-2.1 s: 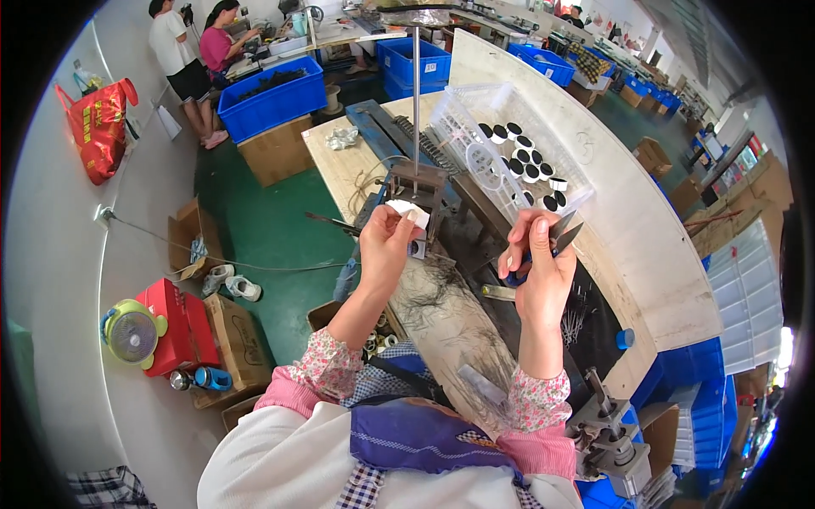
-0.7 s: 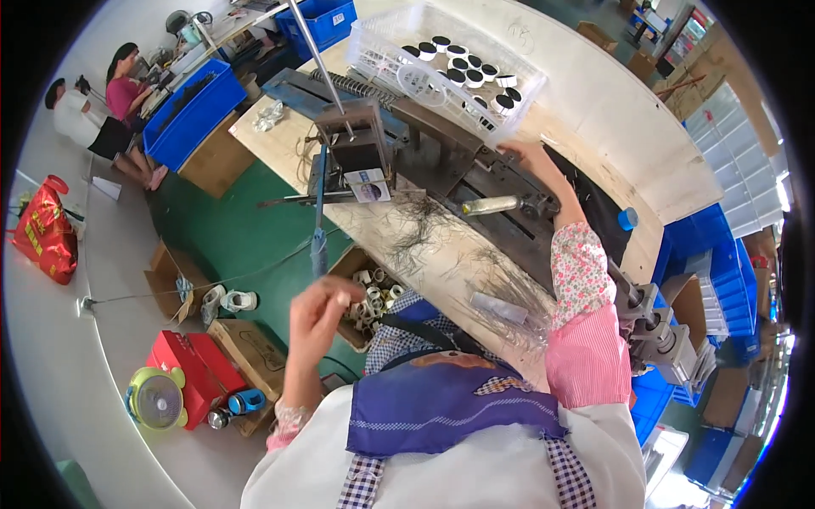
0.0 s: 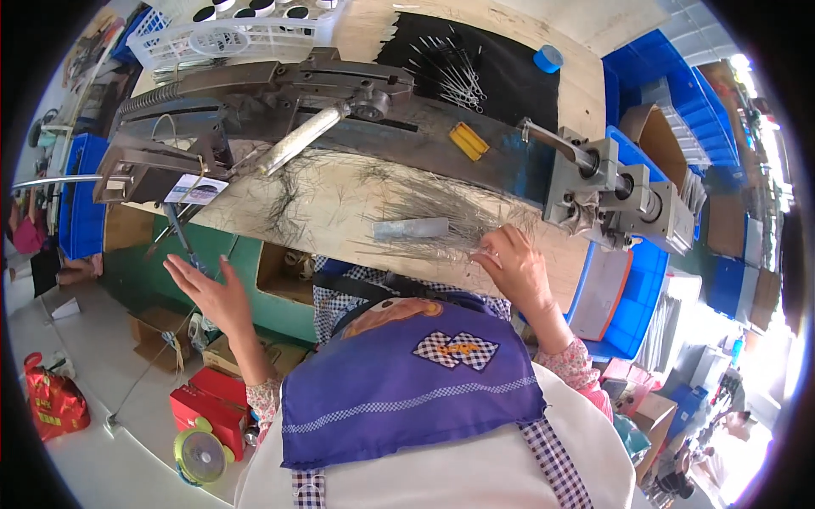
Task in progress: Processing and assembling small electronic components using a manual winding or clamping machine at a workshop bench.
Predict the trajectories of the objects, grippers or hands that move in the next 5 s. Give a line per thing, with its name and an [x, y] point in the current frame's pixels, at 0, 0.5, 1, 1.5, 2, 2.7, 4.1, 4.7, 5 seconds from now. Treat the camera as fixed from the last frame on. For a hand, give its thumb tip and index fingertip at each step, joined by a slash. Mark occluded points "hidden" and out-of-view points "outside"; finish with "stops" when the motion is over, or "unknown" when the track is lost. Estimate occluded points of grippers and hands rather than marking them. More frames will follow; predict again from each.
yellow bristle holder: [469, 141] [469, 141] [469, 141] [469, 141] [469, 141] [469, 141] [469, 141] [495, 207] [543, 111]
flat metal plate: [411, 229] [411, 229] [411, 229] [411, 229] [411, 229] [411, 229] [520, 197] [504, 199] [503, 155]
white-wrapped clamp lever: [301, 139] [301, 139] [301, 139] [301, 139] [301, 139] [374, 152] [394, 160] stops
blue-wrapped feeder lever: [194, 258] [201, 262] [193, 262] [207, 270] stops
wire brush stem: hidden hidden hidden [511, 203] [483, 93] hidden [470, 111] stops
left hand: [215, 258]/[167, 255] [216, 256]/[168, 252] [202, 264]/[161, 259] [478, 216]/[489, 206] [442, 114]/[461, 108] [404, 149]/[424, 157] [475, 151]/[465, 189] [489, 118]/[493, 145] [457, 112]/[470, 134]
right hand: [482, 255]/[489, 247] [498, 259]/[504, 257] [579, 249]/[578, 250] [528, 205]/[537, 196] [490, 127]/[500, 124] [445, 110]/[439, 109] [485, 194]/[479, 191] [504, 205]/[519, 199] [552, 124]/[544, 109]

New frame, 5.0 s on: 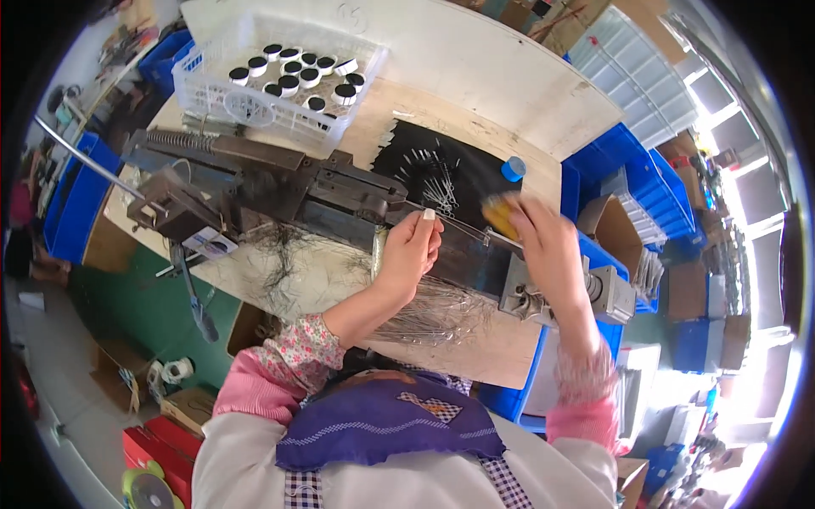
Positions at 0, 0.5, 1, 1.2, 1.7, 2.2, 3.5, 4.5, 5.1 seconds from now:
yellow bristle holder: [500, 216] [443, 212] [434, 211] [424, 201] [431, 210] [432, 209] [431, 213] [428, 211] [426, 296]
flat metal plate: [467, 252] [467, 182] [485, 180] [471, 187] [436, 206] [444, 204] [437, 201] hidden [434, 306]
left hand: [434, 215]/[442, 233] [432, 218]/[444, 234] [383, 192]/[441, 205] [384, 199]/[438, 206] [383, 208]/[431, 208] [387, 201]/[434, 205] [377, 206]/[430, 205] [383, 201]/[428, 205] [383, 325]/[405, 284]
right hand: [508, 226]/[502, 214] [455, 204]/[448, 200] [486, 204]/[483, 172] [458, 227]/[440, 205] [457, 216]/[451, 205] [464, 213]/[452, 203] [466, 200]/[460, 191] [465, 244]/[458, 203] [437, 315]/[440, 304]

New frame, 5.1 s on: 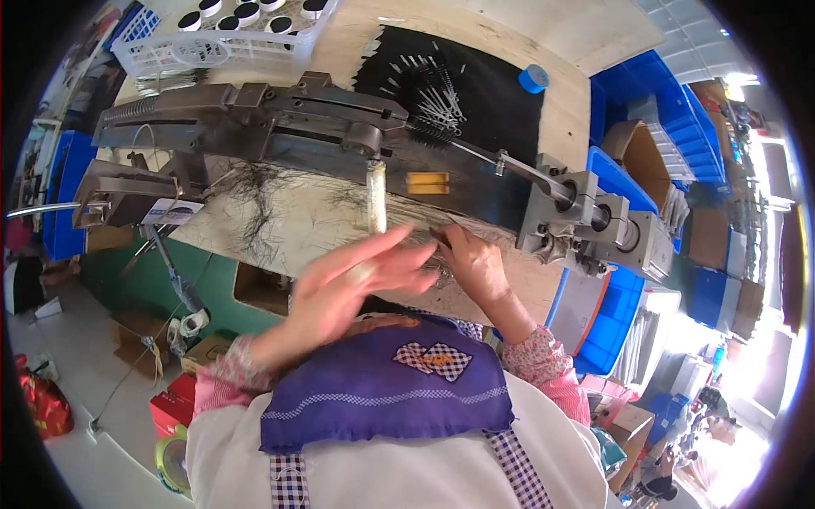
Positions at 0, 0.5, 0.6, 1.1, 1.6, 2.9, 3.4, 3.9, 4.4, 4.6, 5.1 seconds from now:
yellow bristle holder: [428, 183] [428, 183] [428, 183] [428, 183] [428, 183] [428, 183] [428, 229] [429, 218] [428, 186] [428, 171] [426, 131]
flat metal plate: [441, 237] [478, 251] [497, 257] [554, 253] [464, 172] [423, 126] [430, 188] [435, 235] [443, 189] [446, 169] [455, 113]
white-wrapped clamp lever: [376, 196] [376, 196] [376, 196] [376, 196] [308, 160] [319, 170] [358, 193] stops
blue-wrapped feeder lever: [187, 293] [154, 297] [172, 284] [184, 292] stops
wire brush stem: hidden hidden hidden hidden [215, 133] [411, 117] [436, 138] stops
left hand: [365, 285]/[392, 227] [169, 296]/[137, 291] [181, 283]/[149, 276] [378, 280]/[385, 270] [268, 172]/[275, 188] [337, 148]/[362, 169] [233, 201]/[261, 214] [206, 193]/[221, 195] [487, 163]/[483, 192] [452, 146]/[456, 175] [427, 138]/[440, 160]
right hand: [444, 247]/[447, 235] [455, 249]/[467, 242] [474, 249]/[487, 244] [525, 246]/[519, 224] [490, 173]/[477, 149] [414, 129]/[415, 121] [448, 250]/[433, 226] [454, 232]/[455, 223] [462, 238]/[462, 217] [487, 246]/[485, 211] [447, 132]/[442, 127]

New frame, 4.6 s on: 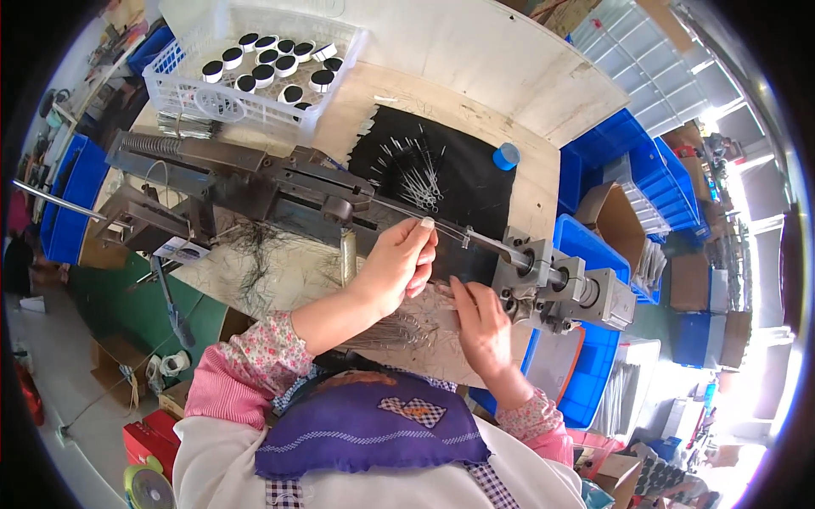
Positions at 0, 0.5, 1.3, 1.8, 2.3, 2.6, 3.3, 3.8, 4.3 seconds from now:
yellow bristle holder: [409, 241] [407, 206] [406, 205] [408, 208] [409, 205] [409, 205] [411, 204] [403, 204] [421, 236]
flat metal plate: [426, 241] [435, 193] [420, 196] [408, 198] [417, 200] [406, 197] [452, 162] hidden hidden
left hand: [431, 221]/[433, 246] [411, 214]/[420, 233] [354, 198]/[420, 205] [349, 204]/[415, 206] [352, 199]/[417, 201] [345, 199]/[412, 199] [349, 199]/[412, 197] [351, 197]/[398, 214] [410, 237]/[423, 231]
right hand: [460, 309]/[458, 278] [428, 210]/[424, 205] [432, 237]/[414, 199] [434, 208]/[425, 199] [444, 213]/[437, 204] [435, 208]/[426, 198] [470, 191]/[465, 169] [437, 240]/[429, 192] [438, 324]/[437, 308]

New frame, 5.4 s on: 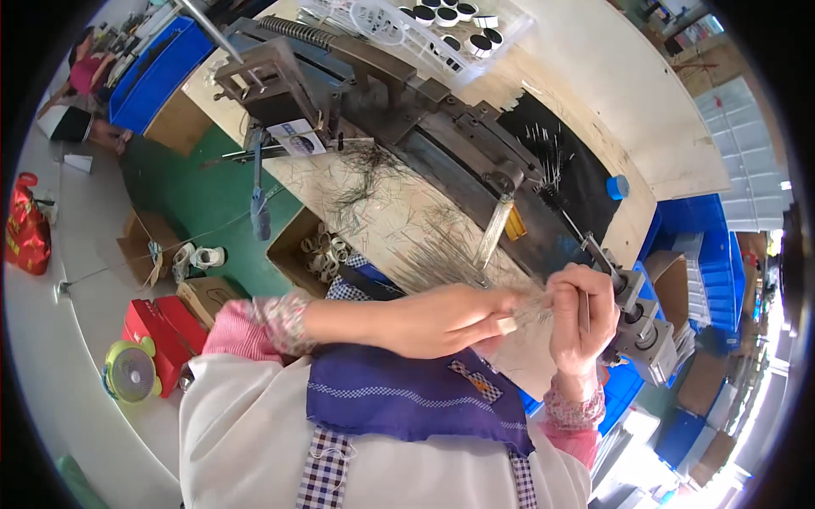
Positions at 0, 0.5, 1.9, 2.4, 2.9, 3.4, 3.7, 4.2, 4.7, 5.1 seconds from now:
yellow bristle holder: [513, 223] [513, 223] [513, 223] [513, 223] [525, 285] [624, 255] [532, 190] [543, 194] stops
flat metal plate: [585, 309] [575, 233] [541, 190] [519, 237] hidden hidden hidden [574, 180] [557, 198] [554, 196]
white-wrapped clamp lever: [494, 232] [521, 197] [455, 160] [491, 218] stops
wire brush stem: [532, 305] [556, 188] [547, 183] [554, 196] [561, 211] stops
left hand: [491, 308]/[493, 285] [542, 246]/[533, 271] [454, 146]/[495, 182] [398, 188]/[399, 202] [352, 153]/[366, 162] [550, 209]/[544, 228] [537, 195]/[538, 218] [516, 160]/[558, 197] [498, 168]/[548, 195] [503, 167]/[551, 193]
right hand: [568, 284]/[569, 277] [581, 241]/[579, 222] [528, 187]/[532, 182] [525, 236]/[526, 217] [542, 280]/[550, 277] [632, 259]/[633, 242] [556, 203]/[548, 186] [579, 192]/[577, 174] [575, 209]/[571, 199] [567, 212]/[566, 201]

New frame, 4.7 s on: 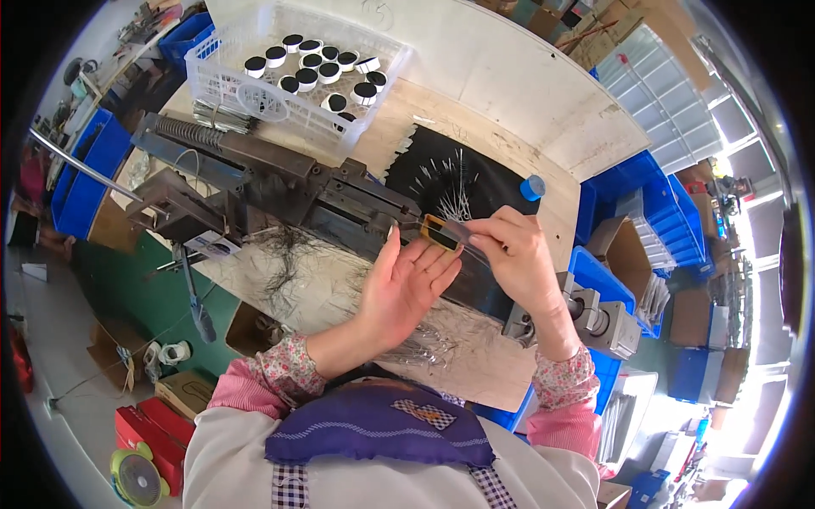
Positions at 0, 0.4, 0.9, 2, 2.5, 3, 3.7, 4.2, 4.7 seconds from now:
yellow bristle holder: [442, 234] [442, 231] [439, 231] [440, 234] [453, 257] [453, 257] [453, 257] [453, 257] hidden
flat metal plate: [458, 232] [454, 231] [450, 217] hidden [451, 333] hidden hidden [473, 282] [488, 263]
white-wrapped clamp lever: [391, 279] [391, 279] [391, 279] [391, 279] [391, 279] [391, 279] [391, 279] [327, 240] [318, 235]
blue-wrapped feeder lever: [201, 319] [201, 319] [201, 319] [201, 319] [201, 319] [156, 314] [206, 316] stops
wire brush stem: hidden hidden hidden hidden hidden [492, 323] [407, 347] [267, 224] [355, 223]
left hand: [392, 224]/[449, 231] [396, 222]/[451, 229] [388, 216]/[446, 227] [403, 219]/[438, 228] [409, 323]/[425, 282] [170, 312]/[134, 293] [409, 313]/[413, 321] [283, 263]/[300, 273] [461, 260]/[455, 258]
right hand: [479, 236]/[472, 227] [472, 241]/[467, 232] [472, 229]/[466, 219] [485, 286]/[481, 249] [449, 336]/[453, 328] [521, 328]/[526, 324] [517, 263]/[510, 248] [488, 275]/[484, 260] [485, 263]/[492, 258]

